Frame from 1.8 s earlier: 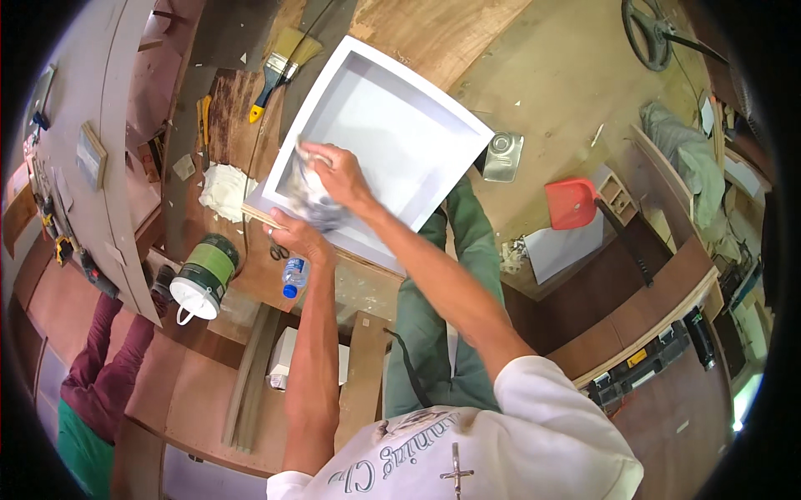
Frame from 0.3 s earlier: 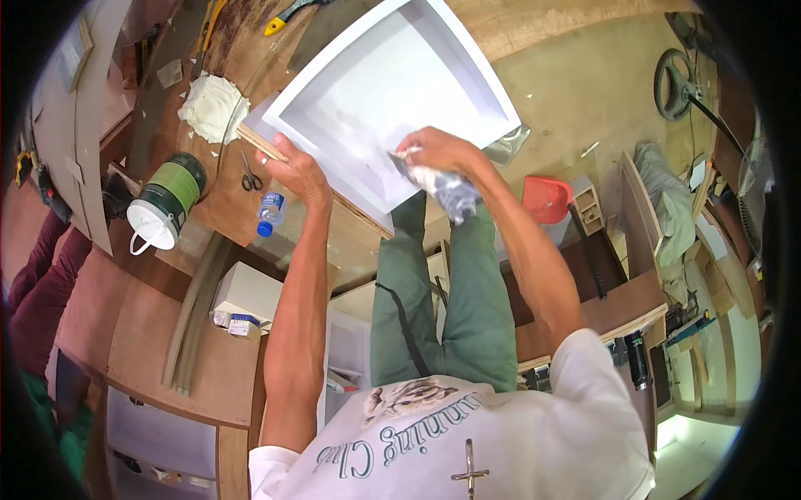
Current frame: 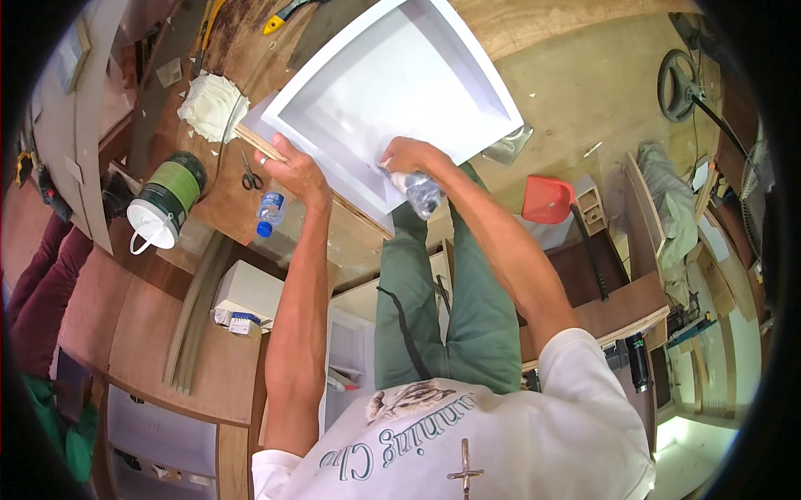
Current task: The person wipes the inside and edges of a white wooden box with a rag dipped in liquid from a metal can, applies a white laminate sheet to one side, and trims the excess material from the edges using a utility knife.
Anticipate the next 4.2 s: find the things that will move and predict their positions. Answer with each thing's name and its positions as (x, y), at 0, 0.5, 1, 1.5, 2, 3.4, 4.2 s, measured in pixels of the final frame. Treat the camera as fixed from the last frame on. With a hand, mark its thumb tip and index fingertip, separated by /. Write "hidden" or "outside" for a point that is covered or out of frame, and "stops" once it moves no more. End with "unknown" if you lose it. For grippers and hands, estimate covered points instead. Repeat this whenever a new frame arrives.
white wooden drawer box: (388, 110) (381, 104) (388, 103) (387, 104) (384, 107) (335, 136) (343, 123)
stained grey-white rag: (418, 190) (412, 143) (555, 71) outside stops
right hand: (389, 169)/(384, 162) (386, 115)/(373, 105) (569, 42)/(559, 25) (542, 18)/(543, 1) (522, 113)/(520, 104) (454, 79)/(456, 40) (407, 98)/(413, 67)

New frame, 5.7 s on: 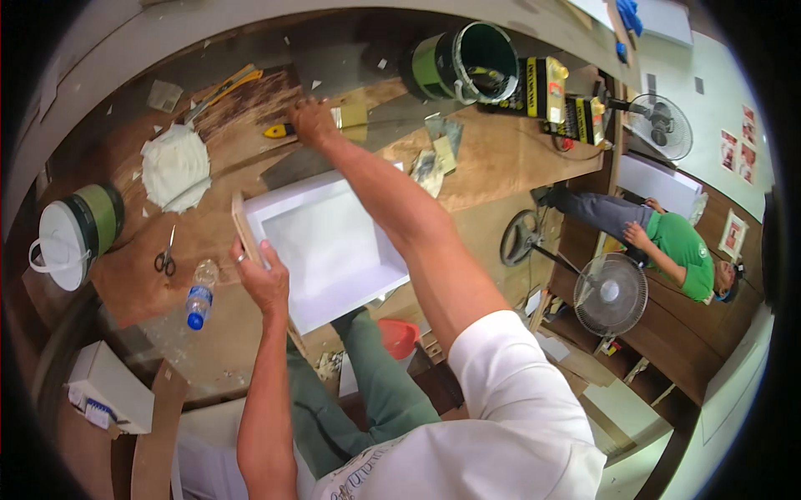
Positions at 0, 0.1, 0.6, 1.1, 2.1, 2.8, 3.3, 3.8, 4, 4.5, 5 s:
paintbrush with yellow and blue handle: (320, 122) (322, 110) (397, 130) (421, 391) (467, 456) (425, 450) (448, 428) (423, 428) (413, 428) hidden hidden
left hand: (261, 243)/(239, 236) (265, 241)/(241, 233) (252, 233)/(233, 230) (245, 260)/(229, 244) (410, 443)/(407, 418) (416, 472)/(409, 454) outside unknown
right hand: (295, 121)/(290, 110) (297, 110)/(293, 98) (399, 133)/(417, 126) (439, 391)/(430, 387) (480, 465)/(477, 459) (439, 454)/(436, 444) (442, 435)/(441, 427) (416, 419)/(418, 412) (419, 433)/(419, 427) (409, 430)/(410, 424) (398, 430)/(399, 423)

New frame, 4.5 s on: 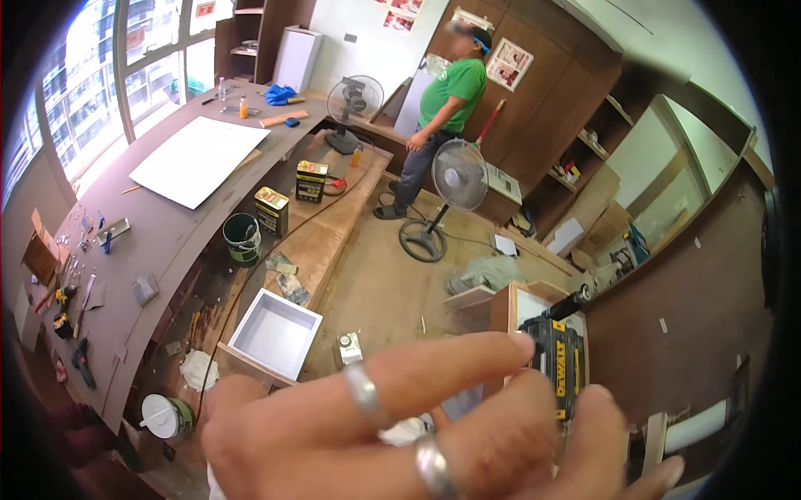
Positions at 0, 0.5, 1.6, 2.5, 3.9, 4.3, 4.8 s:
paintbrush with yellow and blue handle: hidden hidden (389, 369) (273, 254) (260, 306) (294, 308) (263, 354)
left hand: (552, 457)/(607, 425) (625, 408)/(667, 379) (256, 381)/(257, 377) (267, 405)/(267, 405) (272, 370)/(262, 378) (275, 369)/(264, 381) (259, 384)/(269, 384)
right hand: (412, 375)/(413, 373) (416, 386)/(415, 383) (382, 364)/(385, 363) (270, 253)/(271, 253) (267, 308)/(263, 305) (284, 311)/(288, 310) (246, 369)/(252, 356)

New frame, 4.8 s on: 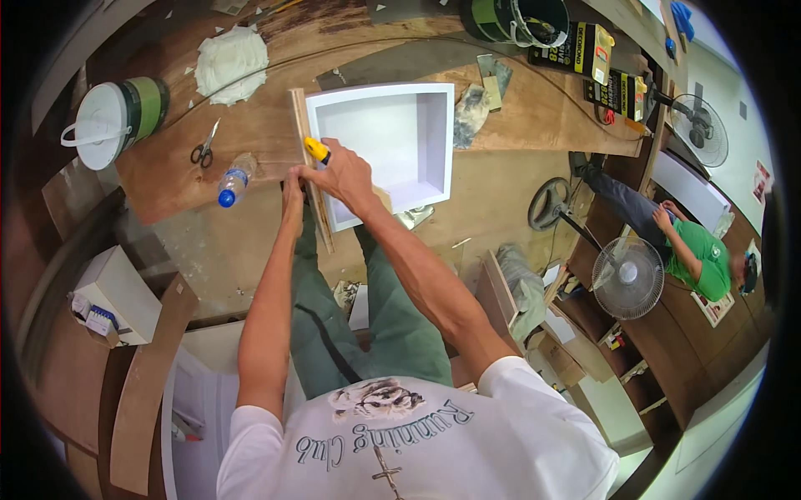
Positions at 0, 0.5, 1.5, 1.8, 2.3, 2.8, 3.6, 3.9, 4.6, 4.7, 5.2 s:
white wooden drawer box: (379, 152) (382, 157) (404, 172) (452, 194) (409, 198) (405, 181) (320, 78) (320, 81) (331, 101) stops
paintbrush with yellow and blue handle: (344, 172) (323, 163) (480, 197) (510, 268) (436, 278) (412, 264) (412, 156) (339, 156) (347, 138) (349, 161) (356, 157)
left hand: (290, 170)/(302, 169) (291, 163)/(303, 164) (331, 167)/(346, 169) (407, 170)/(394, 185) (417, 155)/(390, 152) (390, 121)/(361, 115) (363, 6)/(334, 13) (360, 6)/(327, 13) (377, 18)/(341, 21) stops
right hand: (298, 169)/(327, 145) (303, 166)/(319, 160) (447, 183)/(456, 186) (502, 236)/(504, 246) (442, 245)/(437, 262) (420, 237)/(409, 248) (402, 161)/(410, 153) (334, 164)/(336, 154) (336, 145)/(337, 142) (335, 149)/(335, 152) (345, 157)/(344, 151)

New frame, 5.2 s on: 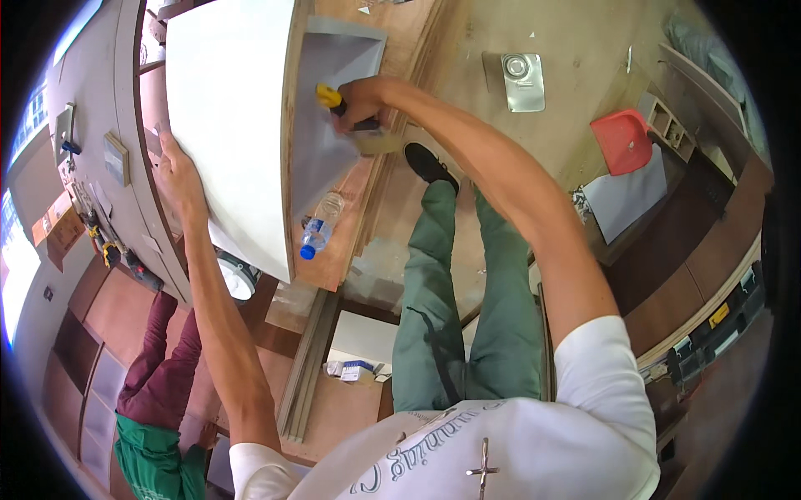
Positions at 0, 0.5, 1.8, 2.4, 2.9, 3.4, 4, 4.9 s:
white wooden drawer box: (269, 131) (255, 133) (264, 128) (258, 127) (263, 127) (267, 124) (295, 117) (315, 123)
paintbrush with yellow and blue handle: (357, 120) (298, 138) (333, 124) (348, 107) (380, 148) (427, 89) outside outside
left hand: (164, 135)/(189, 137) (165, 129)/(191, 130) (167, 128)/(190, 130) (157, 137)/(185, 140) (162, 134)/(186, 133) (172, 133)/(198, 139) (197, 148)/(221, 166) (226, 166)/(243, 184)
right hand: (341, 136)/(346, 128) (313, 145)/(303, 142) (321, 133)/(330, 130) (336, 130)/(334, 126) (363, 156)/(376, 146) (398, 82)/(398, 83) outside outside

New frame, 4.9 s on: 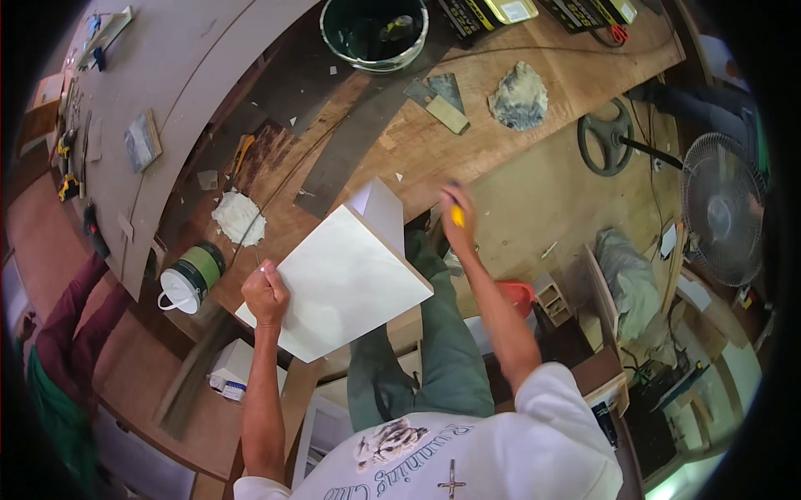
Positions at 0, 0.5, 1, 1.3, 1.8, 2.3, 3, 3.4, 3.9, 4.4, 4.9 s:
white wooden drawer box: (344, 275) (352, 272) (332, 272) (328, 274) (322, 275) (315, 275) (328, 277) (305, 224) (306, 206) (385, 251) (391, 225)
paintbrush with yellow and blue handle: (456, 207) (422, 180) (418, 171) (441, 173) (379, 156) (343, 182) (524, 234) (413, 244) (384, 238) (478, 194) (446, 148)
left hand: (272, 262)/(275, 278) (281, 260)/(286, 267) (287, 261)/(290, 268) (288, 262)/(289, 268) (291, 263)/(292, 270) (298, 261)/(297, 269) (291, 260)/(293, 266) (232, 193)/(238, 210) (235, 165)/(241, 172) (300, 234)/(324, 241) (347, 239)/(365, 241)
right hand: (447, 197)/(447, 190) (413, 182)/(418, 176) (411, 180)/(416, 169) (434, 181)/(442, 174) (375, 168)/(378, 164) (333, 197)/(326, 192) (513, 241)/(522, 241) (397, 233)/(399, 237) (383, 210)/(386, 221) (458, 197)/(476, 208) (437, 158)/(454, 158)

